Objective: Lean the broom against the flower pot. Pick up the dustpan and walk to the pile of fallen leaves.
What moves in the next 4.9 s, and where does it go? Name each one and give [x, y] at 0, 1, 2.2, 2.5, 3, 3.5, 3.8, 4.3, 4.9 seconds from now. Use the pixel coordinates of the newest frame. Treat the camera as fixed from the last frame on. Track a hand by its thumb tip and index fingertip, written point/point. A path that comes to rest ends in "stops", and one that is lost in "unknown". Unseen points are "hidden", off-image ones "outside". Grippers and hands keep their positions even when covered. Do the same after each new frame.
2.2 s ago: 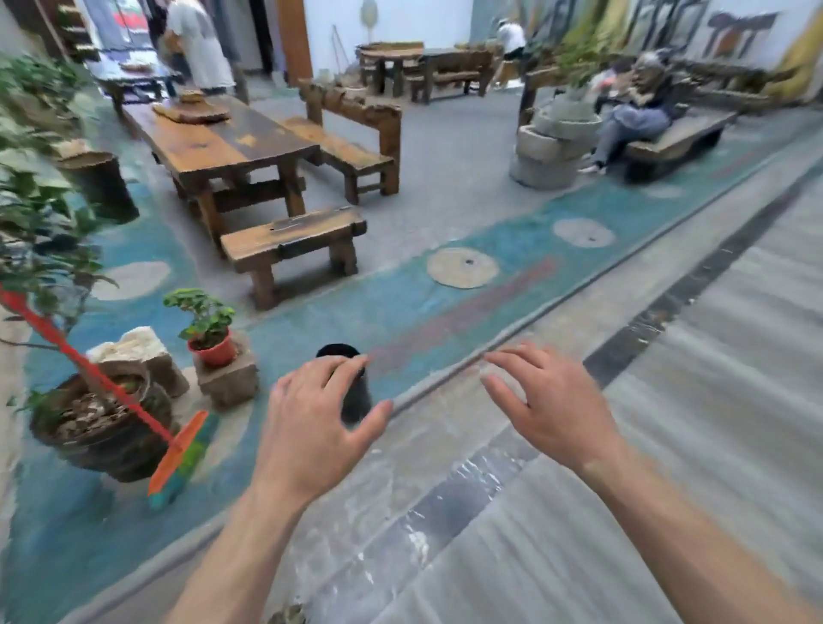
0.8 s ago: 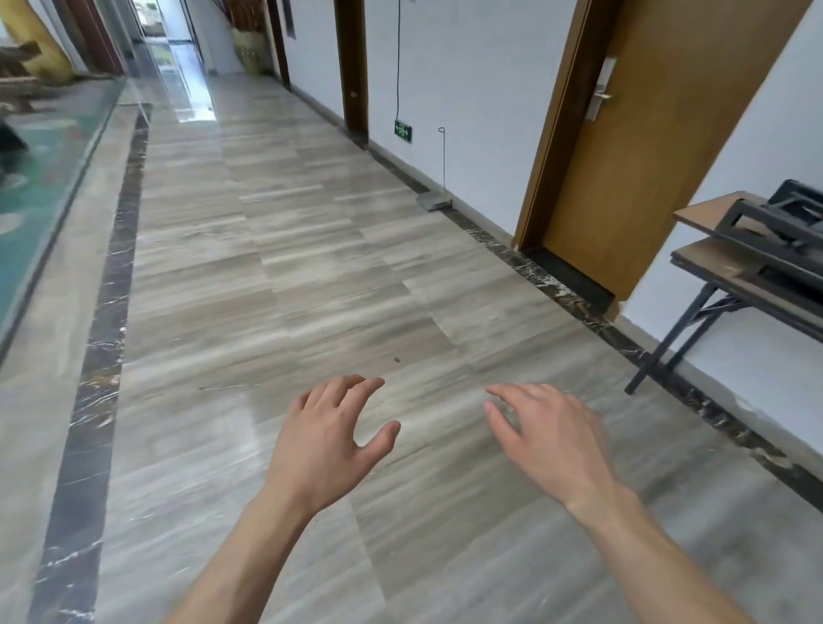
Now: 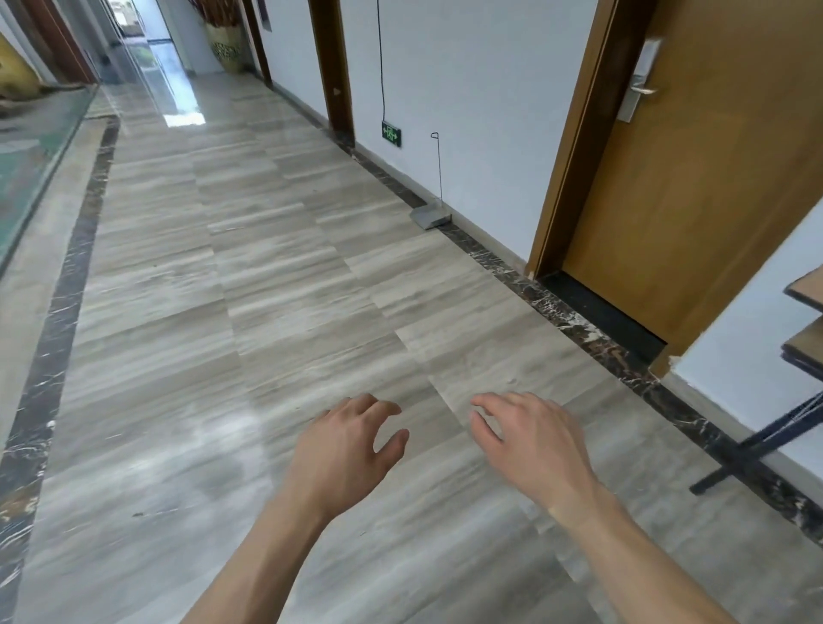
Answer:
long-handled metal dustpan: [431, 216] [431, 216] [431, 216] [431, 216] [431, 216] [431, 216] [431, 216] [433, 220] [411, 193]
left hand: [408, 427]/[402, 405] [379, 157]/[376, 151] [398, 87]/[397, 83] [410, 82]/[410, 79] [420, 80]/[420, 79] [434, 101]/[438, 104] [430, 120]/[434, 124] [433, 136]/[434, 138] [413, 99]/[413, 98]
right hand: [478, 412]/[477, 410] [414, 160]/[414, 158] [413, 91]/[415, 93] [423, 88]/[425, 90] [434, 86]/[436, 87] [437, 95]/[443, 97] [430, 115]/[435, 120] [426, 132]/[433, 136] [407, 97]/[416, 100]

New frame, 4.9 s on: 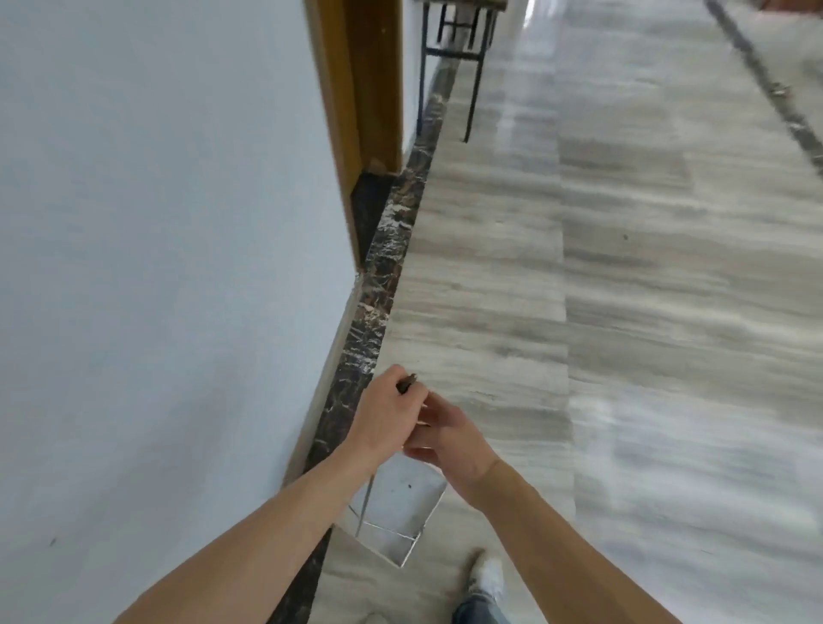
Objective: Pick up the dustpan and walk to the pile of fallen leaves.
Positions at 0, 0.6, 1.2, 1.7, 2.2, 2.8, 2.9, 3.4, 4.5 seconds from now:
long-handled metal dustpan: [396, 504] [633, 378] [720, 292] [734, 227] [775, 175] [781, 128] [784, 121] [815, 92] outside
left hand: [436, 378]/[425, 391] outside outside outside outside outside outside outside outside
right hand: [418, 443]/[405, 395] [809, 252]/[807, 273] outside outside outside outside outside outside outside

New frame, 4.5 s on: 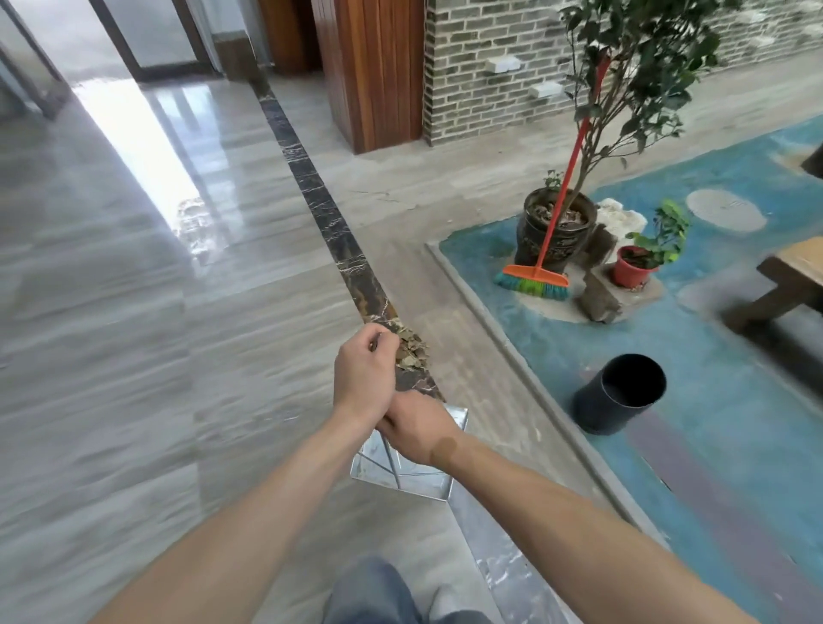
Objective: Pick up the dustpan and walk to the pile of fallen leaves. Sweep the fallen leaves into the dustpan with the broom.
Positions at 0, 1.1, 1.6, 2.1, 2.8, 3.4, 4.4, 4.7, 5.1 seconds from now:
long-handled metal dustpan: [405, 466] [428, 256] [440, 266] [433, 271] [371, 284] [371, 302] [367, 303] stops
red-handled broom: [563, 196] [563, 196] [558, 215] [552, 234] [502, 325] [464, 335] [439, 341] [427, 355] [399, 376]
pile of fallen leaves: [409, 347] [409, 347] [409, 347] [409, 347] [409, 347] [409, 347] [409, 347] [406, 353] [377, 375]
left hand: [388, 339]/[391, 358] [403, 248]/[408, 248] [410, 265]/[414, 259] [405, 272]/[410, 268] [375, 284]/[373, 286] [366, 295]/[354, 301] [359, 302]/[348, 301] [360, 302]/[347, 307] [359, 300]/[351, 301]
right hand: [374, 409]/[386, 421] [502, 200]/[501, 204] unknown

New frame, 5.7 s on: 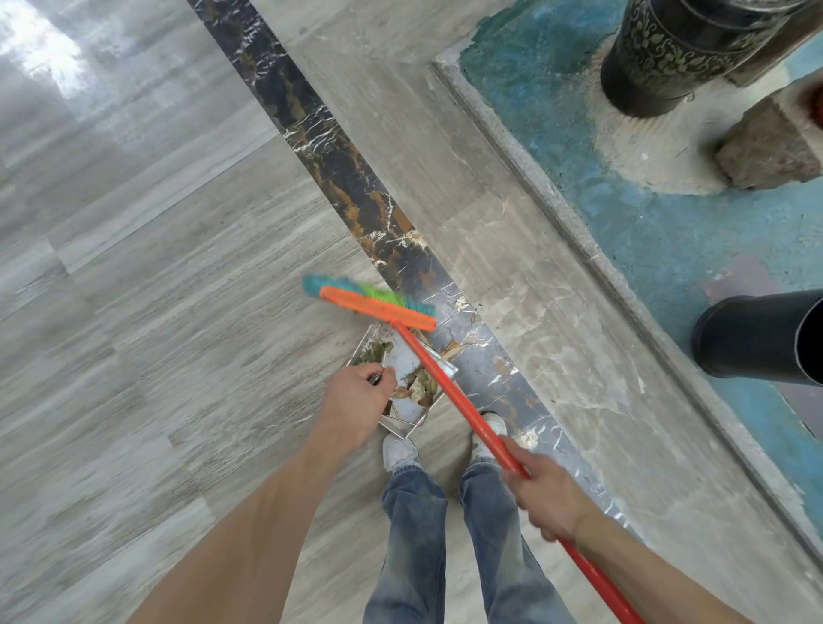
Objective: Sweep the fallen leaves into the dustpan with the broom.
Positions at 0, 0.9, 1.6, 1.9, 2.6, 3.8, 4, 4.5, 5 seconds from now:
long-handled metal dustpan: [404, 381] [366, 437] [355, 485] [361, 494] [346, 485] [312, 525] [304, 547] [295, 568] outside
red-handled broom: [471, 417] [495, 311] [460, 440] [452, 532] [548, 394] [423, 498] [410, 545] [439, 540] [416, 549]
pile of fallen leaves: [406, 378] [373, 407] [376, 433] [376, 441] [362, 441] [354, 453] [355, 466] [361, 475] [335, 488]
left hand: [389, 368]/[376, 400] [345, 440]/[339, 484] [329, 482]/[318, 522] [326, 487]/[324, 522] [317, 494]/[301, 527] [302, 528]/[277, 572] [294, 549]/[265, 600] [301, 563]/[281, 600] outside
right hand: [510, 460]/[491, 425] [512, 328]/[497, 312] [486, 472]/[471, 457] [506, 570]/[476, 546] [558, 429]/[556, 406] [453, 531]/[440, 508] [459, 583]/[438, 556] [474, 590]/[453, 578] [450, 583]/[431, 555]

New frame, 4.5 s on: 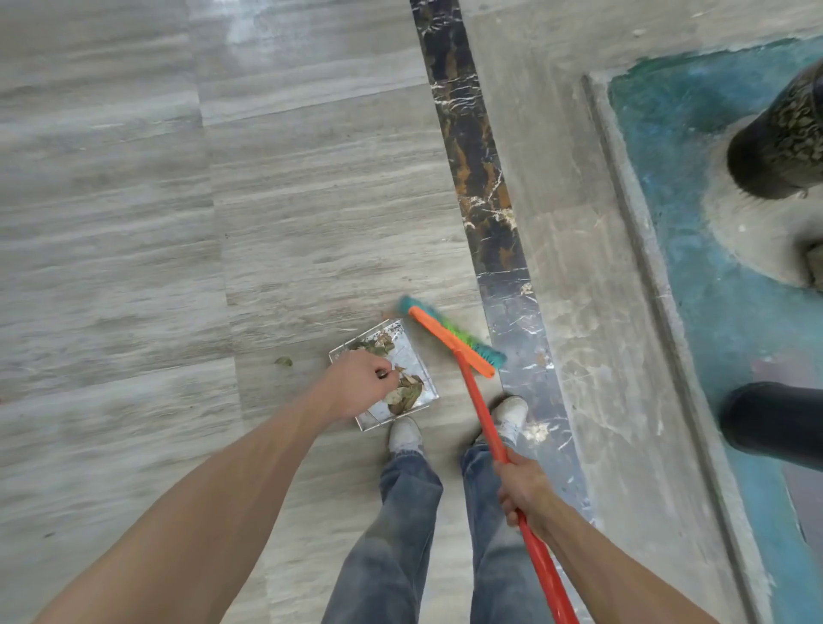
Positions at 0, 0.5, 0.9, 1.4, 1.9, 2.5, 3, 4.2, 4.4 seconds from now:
long-handled metal dustpan: [388, 373] [361, 394] [253, 455] [142, 496] [126, 502] [122, 495] [114, 503] [265, 492] [358, 450]
red-handled broom: [487, 425] [485, 405] [441, 382] [390, 387] [242, 533] [258, 408] [233, 457] [564, 528] [624, 500]
pile of fallen leaves: [396, 383] [361, 398] [250, 457] [136, 499] [117, 506] [107, 505] [101, 517] [249, 494] [345, 449]
left hand: [393, 372]/[371, 390] [331, 400]/[302, 427] [197, 457]/[165, 498] [105, 478]/[72, 510] [94, 500]/[51, 528] [81, 516]/[43, 544] [76, 526]/[48, 551] [213, 464]/[185, 507] [324, 430]/[298, 454]
right hand: [507, 472]/[489, 459] [507, 440]/[496, 415] [458, 420]/[447, 400] [398, 419]/[396, 402] [264, 563]/[255, 549] [267, 434]/[269, 421] [253, 485]/[251, 463] [569, 560]/[549, 546] [620, 525]/[605, 518]

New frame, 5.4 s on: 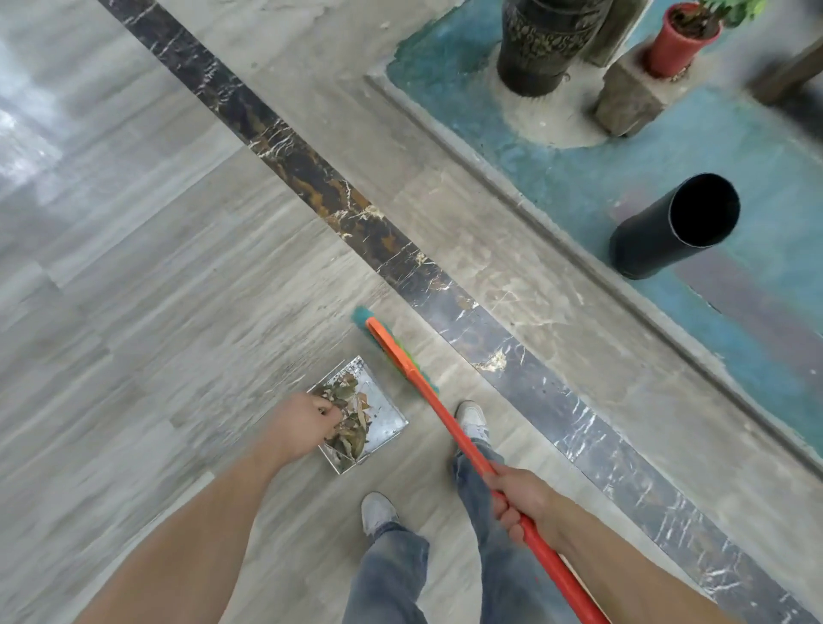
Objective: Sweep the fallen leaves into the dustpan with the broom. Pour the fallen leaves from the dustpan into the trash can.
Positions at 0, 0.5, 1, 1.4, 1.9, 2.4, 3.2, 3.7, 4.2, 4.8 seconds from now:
long-handled metal dustpan: [356, 416] [409, 413] [720, 258] outside outside outside outside outside outside outside
red-handled broom: [465, 444] [667, 491] outside outside outside outside outside outside outside outside
pile of fallen leaves: [347, 419] [393, 416] [704, 255] outside outside outside outside outside outside outside
left hand: [329, 414]/[316, 434] [402, 353]/[408, 361] [739, 138]/[724, 167] outside outside outside outside outside outside outside
right hand: [488, 477]/[474, 465] [671, 516]/[678, 525] outside outside outside outside outside outside outside outside

